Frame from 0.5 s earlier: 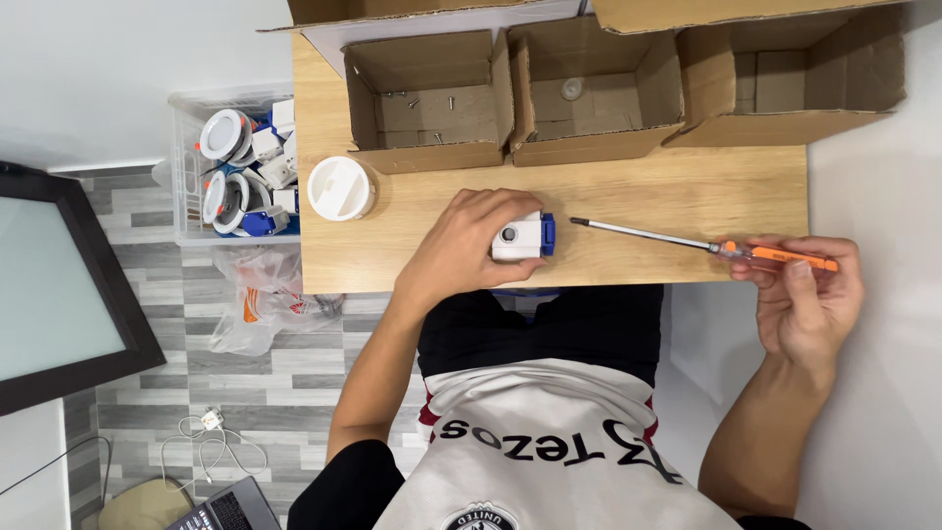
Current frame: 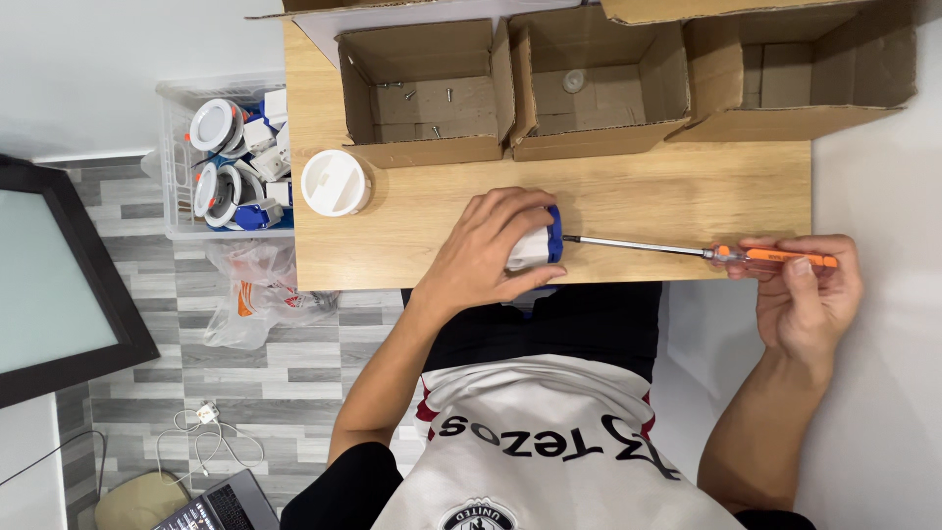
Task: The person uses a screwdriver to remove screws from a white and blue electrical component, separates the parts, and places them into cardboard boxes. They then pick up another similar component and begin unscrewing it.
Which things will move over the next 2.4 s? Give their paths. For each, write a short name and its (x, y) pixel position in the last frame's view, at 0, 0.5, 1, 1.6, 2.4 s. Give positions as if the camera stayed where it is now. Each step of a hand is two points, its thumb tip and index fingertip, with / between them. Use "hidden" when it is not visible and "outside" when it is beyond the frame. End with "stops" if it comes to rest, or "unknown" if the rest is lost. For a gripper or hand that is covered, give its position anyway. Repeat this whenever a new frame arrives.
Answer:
orange-handled screwdriver: (702, 252) (691, 259) (686, 258) (681, 254) (682, 251)
right hand: (794, 257)/(789, 251) (779, 260)/(770, 255) (778, 244)/(752, 257) (729, 274)/(752, 265) (736, 272)/(766, 246)

